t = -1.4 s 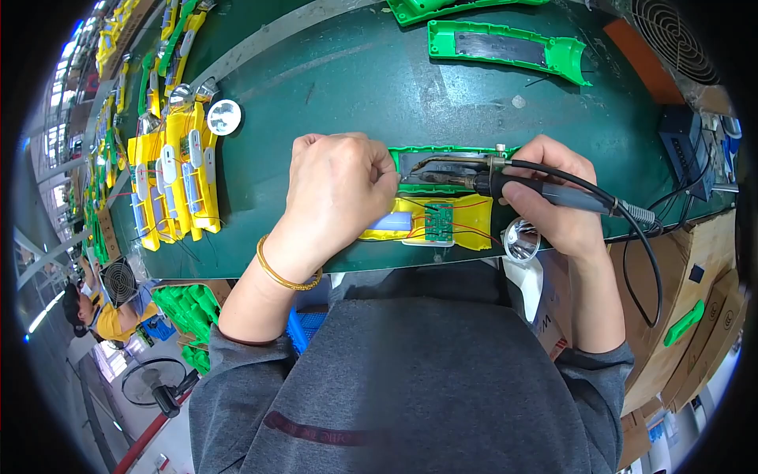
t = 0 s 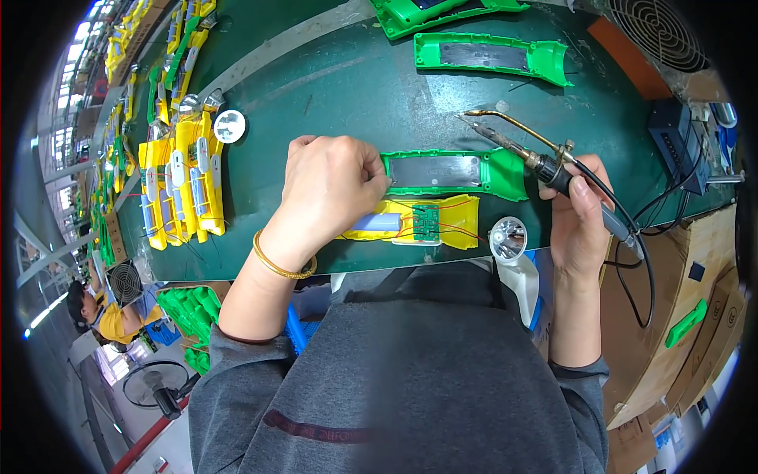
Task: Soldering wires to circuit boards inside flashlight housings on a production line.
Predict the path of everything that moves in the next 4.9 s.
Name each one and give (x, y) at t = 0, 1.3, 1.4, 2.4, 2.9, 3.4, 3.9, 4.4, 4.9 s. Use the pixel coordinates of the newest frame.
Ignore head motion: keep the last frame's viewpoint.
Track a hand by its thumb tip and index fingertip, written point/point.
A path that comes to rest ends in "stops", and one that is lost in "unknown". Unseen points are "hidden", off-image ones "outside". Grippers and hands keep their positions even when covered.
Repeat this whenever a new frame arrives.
soldering iron with solder feed tube: (551, 173) (564, 178) (583, 183) (563, 187) (563, 181) (561, 179) (603, 179) (594, 183) (601, 184)
green flashlight shell with solar panel: (452, 173) (452, 173) (452, 173) (452, 173) (452, 173) (452, 173) (452, 173) (456, 165) (458, 198)
left hand: (376, 176)/(371, 182) (456, 194)/(459, 180) (456, 191)/(460, 181) (457, 179)/(454, 178) unknown
right hand: (576, 184)/(563, 171) (589, 189)/(576, 179) (609, 194)/(595, 182) (562, 192)/(570, 181) (567, 191)/(577, 177) (563, 190)/(573, 178) (620, 184)/(607, 173) (614, 192)/(599, 184) (617, 190)/(609, 181)

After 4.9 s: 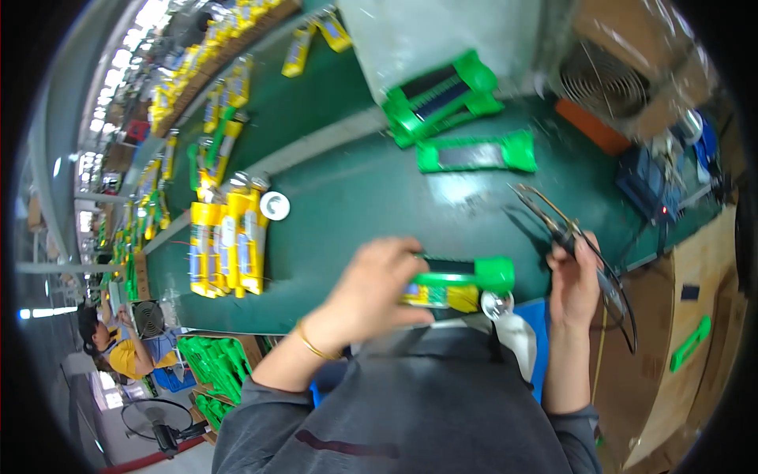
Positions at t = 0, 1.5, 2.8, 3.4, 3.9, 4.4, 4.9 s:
soldering iron with solder feed tube: (566, 242) (575, 229) (481, 220) (537, 274) (524, 297) (524, 295) (534, 277)
green flashlight shell with solar panel: (450, 270) (284, 104) stops
yellow flashlight housing with circuit board: (429, 296) (287, 125) stops
yellow flashlight housing with circuit board: hidden (198, 210) (446, 242) (449, 249) stops
left hand: (420, 300)/(425, 265) (206, 232)/(179, 213) (453, 259)/(456, 245) (443, 260)/(449, 250) (445, 257)/(446, 248) (444, 255)/(447, 247) (442, 279)/(452, 270)
right hand: (579, 243)/(574, 238) (590, 231)/(582, 228) (500, 222)/(492, 219) (553, 277)/(548, 273) (529, 302)/(535, 292) (526, 300)/(532, 290) (548, 276)/(545, 275)

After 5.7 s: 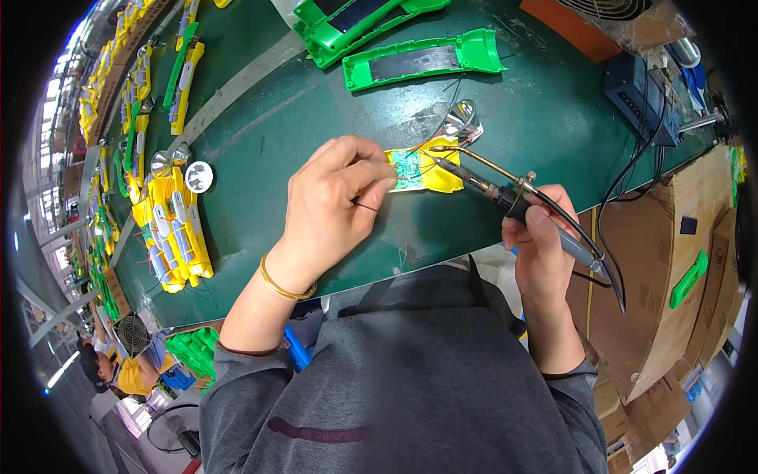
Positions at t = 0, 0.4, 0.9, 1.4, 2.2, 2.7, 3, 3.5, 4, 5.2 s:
soldering iron with solder feed tube: (515, 203) (504, 208) (493, 215) (491, 216) (498, 213) (493, 213) (502, 211) (517, 166) (539, 168) (536, 191)
right hand: (536, 205)/(526, 198) (519, 212)/(522, 204) (504, 226)/(510, 214) (500, 225)/(507, 214) (506, 223)/(512, 212) (504, 223)/(510, 210) (512, 219)/(517, 206) (543, 169)/(525, 160) (568, 176)/(546, 163) (565, 195)/(552, 183)

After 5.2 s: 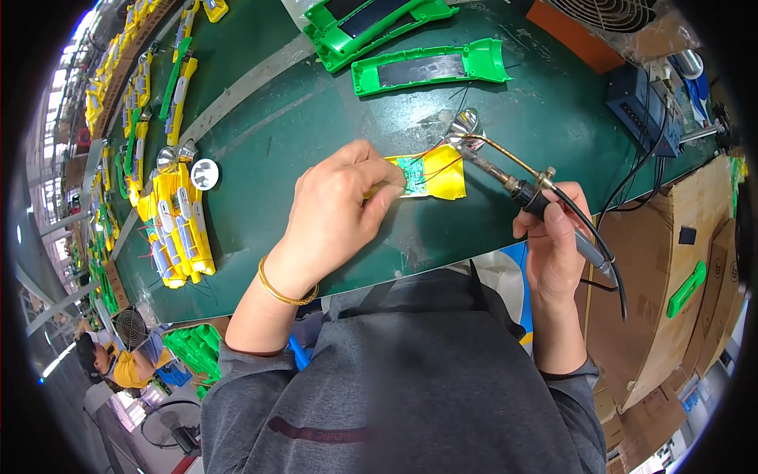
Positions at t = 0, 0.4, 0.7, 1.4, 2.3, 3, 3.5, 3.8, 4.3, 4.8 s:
soldering iron with solder feed tube: (533, 200) (522, 206) (504, 209) (528, 209) (608, 197) (535, 77) (505, 126) (492, 156) (460, 185) (455, 185)
green flashlight shell with solar panel: (429, 69) (429, 69) (429, 69) (429, 69) (401, 119) (399, 110) (421, 172) (414, 177) (420, 174) (420, 174)
left hand: (390, 189)/(392, 182) (388, 187)/(388, 181) (389, 190)/(388, 185) (390, 187)/(389, 181) (369, 155)/(375, 149) (408, 142)/(403, 133) (350, 178)/(352, 169) (354, 198)/(352, 192) (355, 192)/(350, 194) (353, 188)/(352, 197)
right hand: (561, 206)/(549, 193) (525, 212)/(533, 199) (503, 219)/(516, 205) (538, 218)/(543, 201) (626, 203)/(614, 183) (555, 76)/(538, 72) (526, 123)/(515, 124) (507, 154)/(505, 149) (461, 191)/(471, 178) (454, 192)/(463, 180)

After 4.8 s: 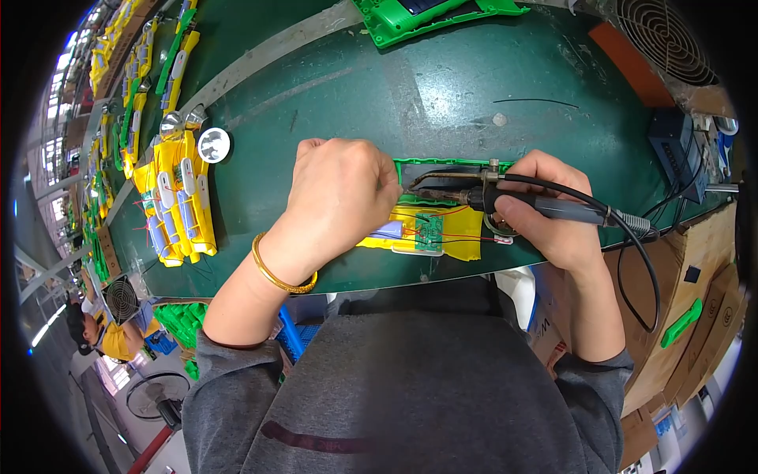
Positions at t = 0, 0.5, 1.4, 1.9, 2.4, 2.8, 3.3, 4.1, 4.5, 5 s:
soldering iron with solder feed tube: (497, 200) (506, 196) (584, 196) (558, 181) (539, 191) (518, 197) (507, 195) (503, 196) (542, 189) (581, 192)
left hand: (382, 183)/(379, 192) (383, 181)/(378, 191) (355, 176)/(349, 162) (387, 194)/(391, 180) (391, 188)/(390, 183) (391, 186)/(385, 188) (390, 182)/(385, 184) stops
right hand: (496, 207)/(506, 196) (507, 204)/(514, 192) (607, 202)/(592, 190) (582, 187)/(569, 175) (548, 198)/(553, 187) (523, 202)/(534, 194) (514, 202)/(521, 189) (508, 202)/(517, 193) (557, 191)/(555, 181) (602, 196)/(586, 183)

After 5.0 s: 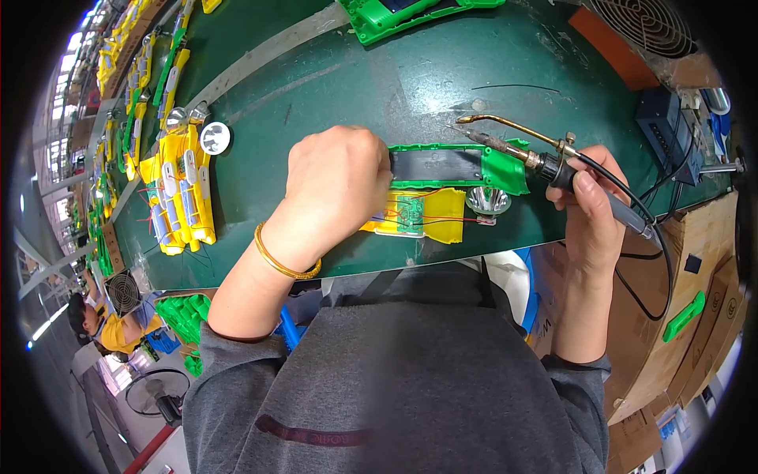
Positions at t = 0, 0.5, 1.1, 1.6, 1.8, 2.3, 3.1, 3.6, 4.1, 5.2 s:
soldering iron with solder feed tube: (559, 172) (560, 175) (539, 149) (581, 171) (594, 178) (568, 190) (568, 179) (555, 178) (571, 178) (567, 181)
green flashlight shell with solar panel: (445, 166) (444, 165) (445, 161) (462, 161) stops
left hand: (372, 173)/(371, 169) (371, 168)/(371, 154) (432, 202)/(436, 193) (454, 177)/(456, 171) (450, 177)/(454, 167) (449, 168)/(446, 167) (454, 170)/(449, 170) (454, 169)/(451, 168) stops
right hand: (580, 174)/(566, 164) (583, 180)/(569, 168) (564, 155)/(547, 150) (604, 179)/(587, 167) (618, 184)/(603, 174) (581, 187)/(579, 178) (579, 178)/(576, 170) (564, 180)/(564, 171) (581, 178)/(577, 171) (578, 181)/(576, 172)

